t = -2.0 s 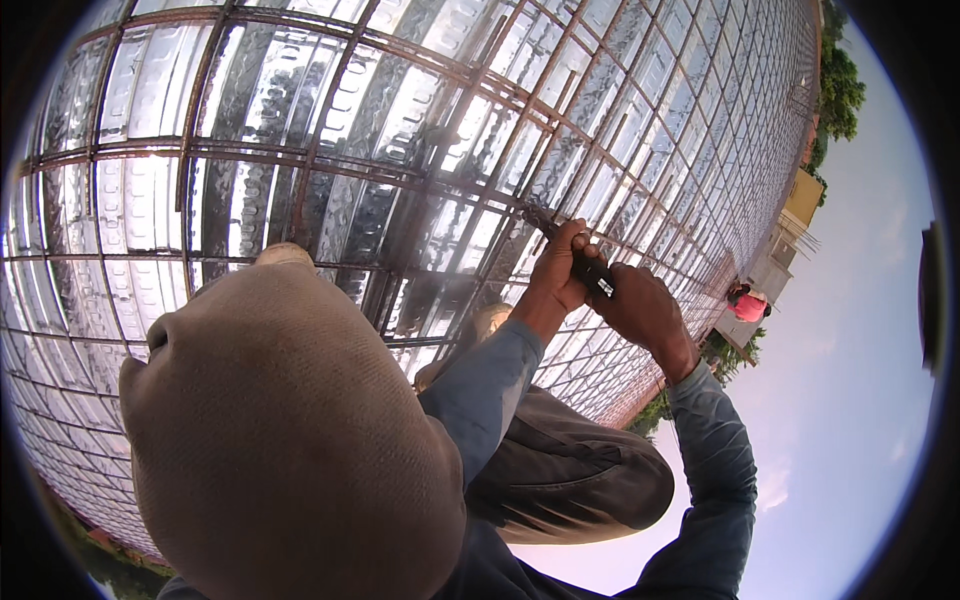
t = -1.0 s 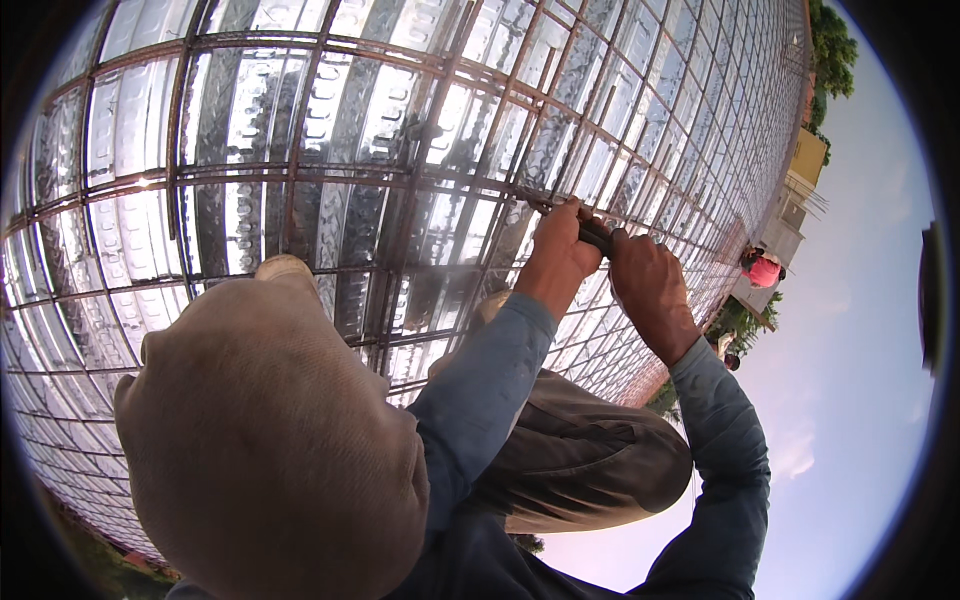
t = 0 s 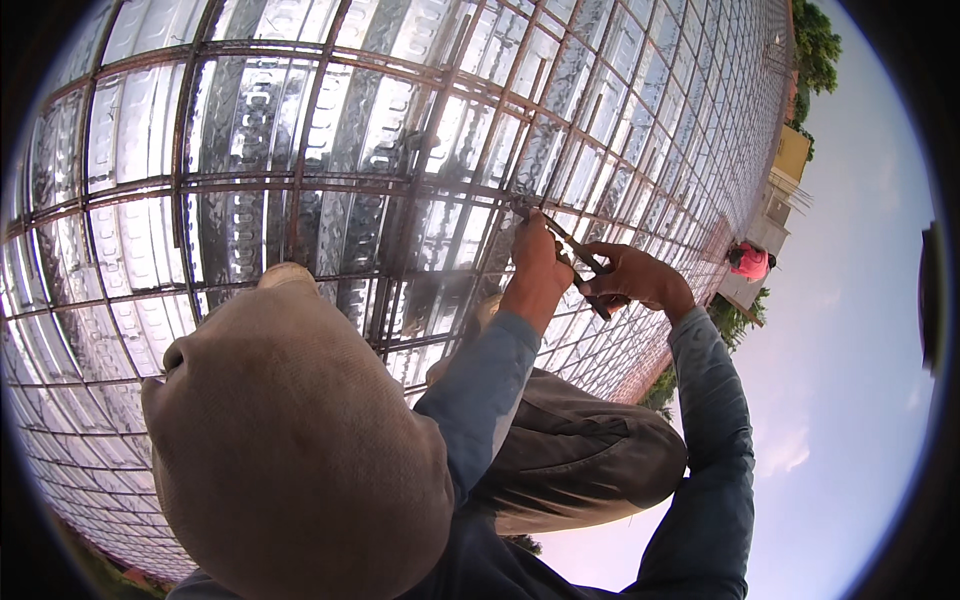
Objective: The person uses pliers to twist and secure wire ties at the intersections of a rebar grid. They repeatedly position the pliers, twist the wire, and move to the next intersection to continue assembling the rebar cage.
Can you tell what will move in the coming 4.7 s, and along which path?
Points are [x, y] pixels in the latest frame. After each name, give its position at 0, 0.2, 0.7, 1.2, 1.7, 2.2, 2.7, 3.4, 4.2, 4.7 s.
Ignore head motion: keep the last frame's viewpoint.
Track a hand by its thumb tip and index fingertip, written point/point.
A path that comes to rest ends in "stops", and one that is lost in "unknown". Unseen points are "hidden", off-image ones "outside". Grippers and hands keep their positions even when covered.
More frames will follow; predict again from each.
steel tying pliers: [566, 255] [559, 250] [554, 234] [585, 220] [602, 216] [601, 206] stops
thin tie wire: hidden hidden hidden [568, 169] [588, 216] [558, 62] hidden hidden hidden hidden
left hand: [549, 206]/[551, 214] [557, 215]/[550, 223] [536, 199]/[538, 189] [568, 189]/[569, 185] [578, 207]/[577, 211] [553, 85]/[516, 81] [292, 194]/[268, 167] [382, 217]/[371, 195] [382, 208]/[369, 206] [376, 202]/[362, 186]
right hand: [583, 292]/[580, 266] [576, 308]/[572, 265] [568, 282]/[562, 298] [575, 262]/[559, 250] [599, 224]/[606, 222] [582, 93]/[556, 93] [486, 148]/[486, 147] [439, 158]/[425, 156] [439, 163]/[434, 155] [448, 166]/[449, 152]

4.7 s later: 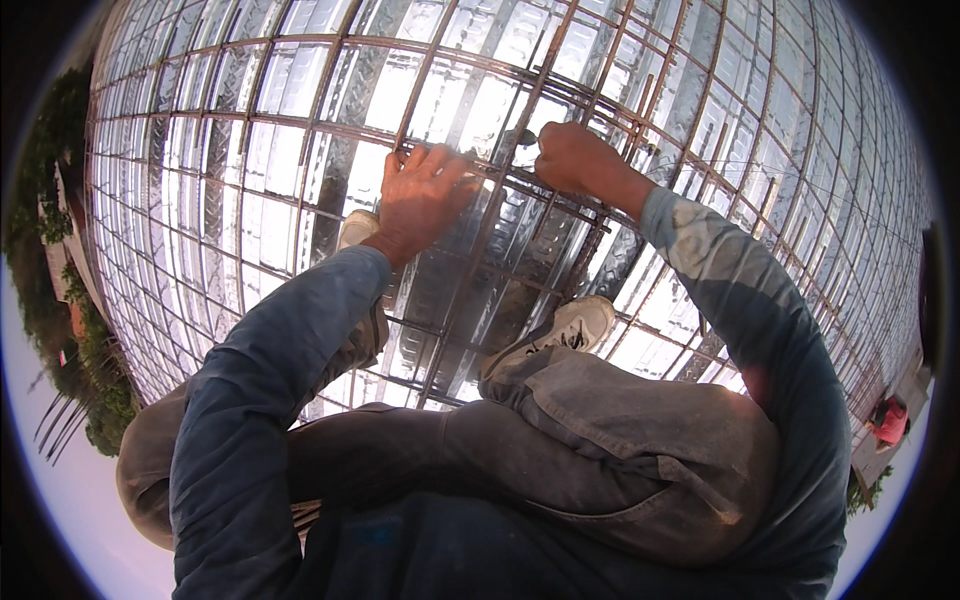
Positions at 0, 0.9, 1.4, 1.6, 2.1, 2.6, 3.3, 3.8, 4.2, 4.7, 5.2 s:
thin tie wire: hidden [548, 149] [533, 141] [531, 146] [489, 167] [536, 76] [538, 126] [511, 161] stops
left hand: [473, 186]/[463, 169] [512, 164]/[516, 136] [506, 148]/[496, 148] [501, 144]/[485, 139] [459, 167]/[454, 160] [519, 88]/[529, 82] [485, 123]/[480, 101] [468, 130]/[459, 125] [459, 144]/[452, 143] [472, 164]/[478, 158] [480, 158]/[484, 165]
right hand: [545, 166]/[554, 159] [594, 135]/[591, 133] [562, 154]/[565, 150] [570, 146]/[575, 143] [527, 182]/[534, 179] [552, 103]/[555, 95] [597, 152]/[601, 153] [546, 198]/[550, 192] [548, 172]/[550, 175] [538, 164]/[543, 169] [538, 164]/[543, 167]

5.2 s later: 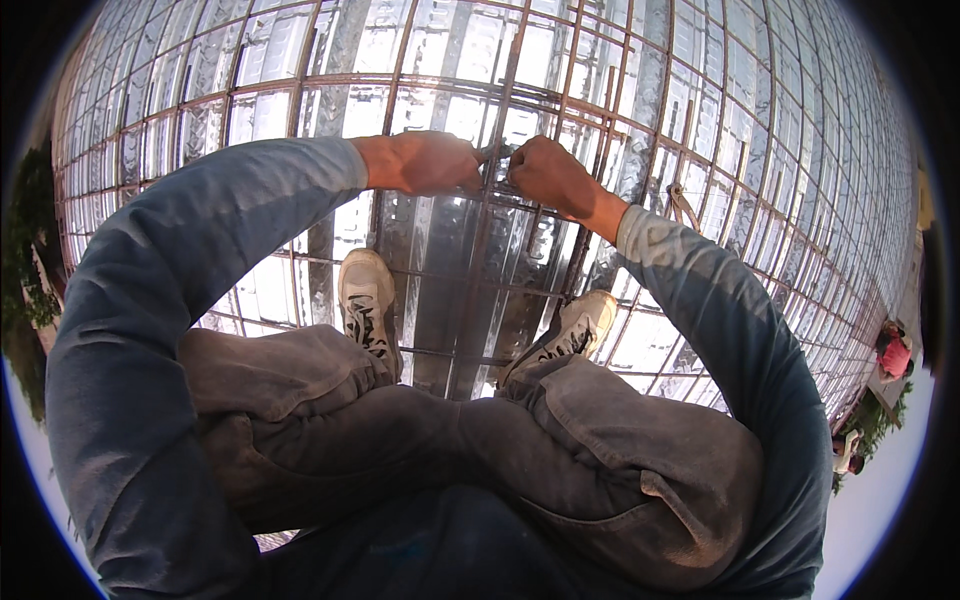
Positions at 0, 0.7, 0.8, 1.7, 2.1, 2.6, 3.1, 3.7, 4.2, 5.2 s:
steel tying pliers: [682, 210] [682, 210] [682, 210] [682, 210] [682, 210] [682, 210] [682, 210] [682, 210] [682, 210] [660, 212]
thin tie wire: [495, 177] [503, 177] [507, 178] hidden hidden hidden [488, 181] [490, 202] [519, 245] hidden
left hand: [461, 179]/[465, 185] [478, 183]/[483, 181] [479, 183]/[485, 181] [501, 183]/[511, 177] [508, 203]/[524, 170] [514, 184]/[502, 139] [486, 192]/[470, 192] [502, 177]/[475, 199] [476, 185]/[503, 186] [523, 195]/[546, 195]
right hand: [518, 175]/[523, 176] [520, 180]/[529, 181] [520, 178]/[531, 180] [501, 221]/[495, 216] [507, 198]/[496, 187] [505, 165]/[494, 158] [513, 158]/[521, 157] [503, 233]/[497, 236] [547, 262]/[530, 264] [672, 247]/[671, 240]

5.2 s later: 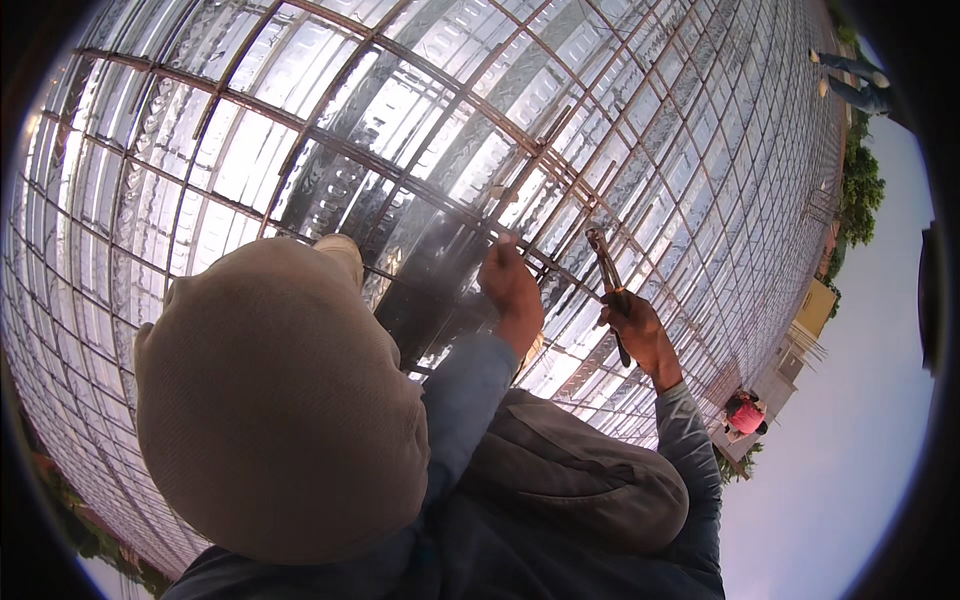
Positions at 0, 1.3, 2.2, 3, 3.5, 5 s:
steel tying pliers: [610, 285] [552, 273] [567, 247] [552, 292] [561, 286] [561, 275]
left hand: [504, 234]/[517, 238] [533, 230]/[559, 245] [552, 209]/[568, 219] [537, 238]/[548, 263] [542, 227]/[552, 250] [543, 222]/[555, 234]
right hand: [607, 309]/[605, 303] [562, 313]/[581, 288] [617, 249]/[617, 237] [595, 349]/[592, 355] [628, 352]/[636, 315] [590, 308]/[600, 296]

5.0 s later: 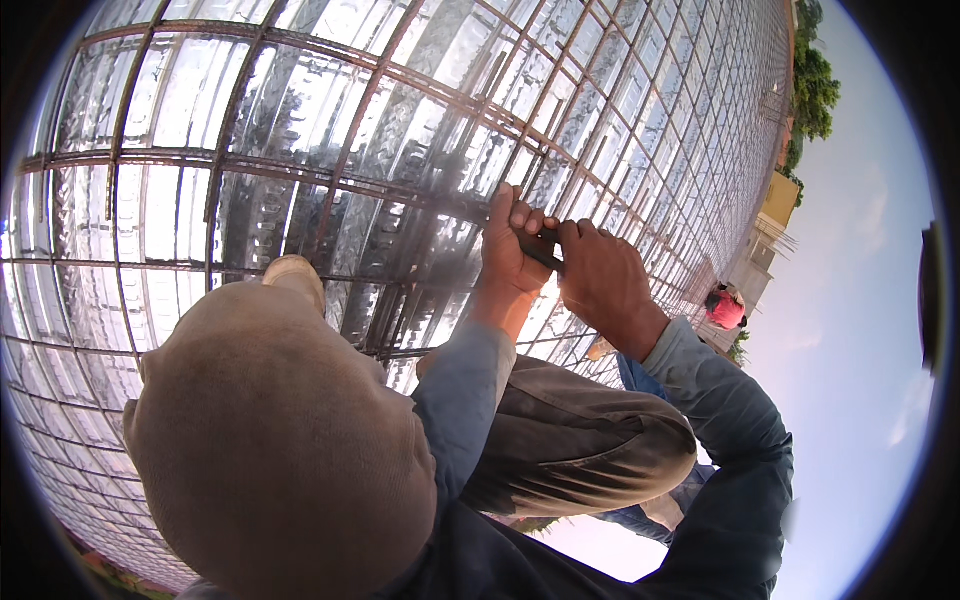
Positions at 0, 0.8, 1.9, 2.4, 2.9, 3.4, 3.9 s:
steel tying pliers: [528, 238] [524, 220] [497, 153] [537, 138] [559, 165] [528, 174] [581, 155]
left hand: [499, 185]/[514, 195] [501, 181]/[516, 198] [505, 143]/[512, 151] [519, 97]/[538, 110] [530, 106]/[549, 119] [529, 132]/[519, 134] [456, 120]/[460, 142]
right hand: [564, 268]/[572, 255] [566, 254]/[573, 241] [513, 208]/[490, 181] [548, 171]/[517, 153] [571, 190]/[538, 147] [539, 172]/[529, 153] [613, 144]/[605, 146]

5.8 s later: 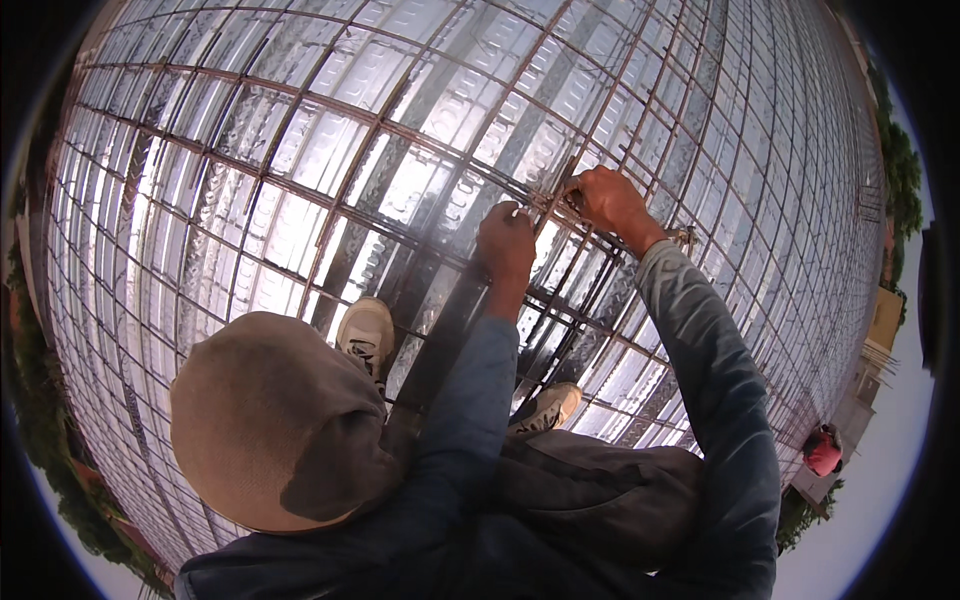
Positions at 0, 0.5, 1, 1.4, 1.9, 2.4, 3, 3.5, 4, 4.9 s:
left hand: [520, 213]/[515, 208] [516, 207]/[514, 198] [521, 200]/[524, 195] [522, 199]/[524, 194] [521, 197]/[516, 189] [524, 199]/[525, 198] [523, 195]/[522, 195] [524, 202]/[504, 196] [528, 198]/[513, 190] [533, 190]/[536, 190]

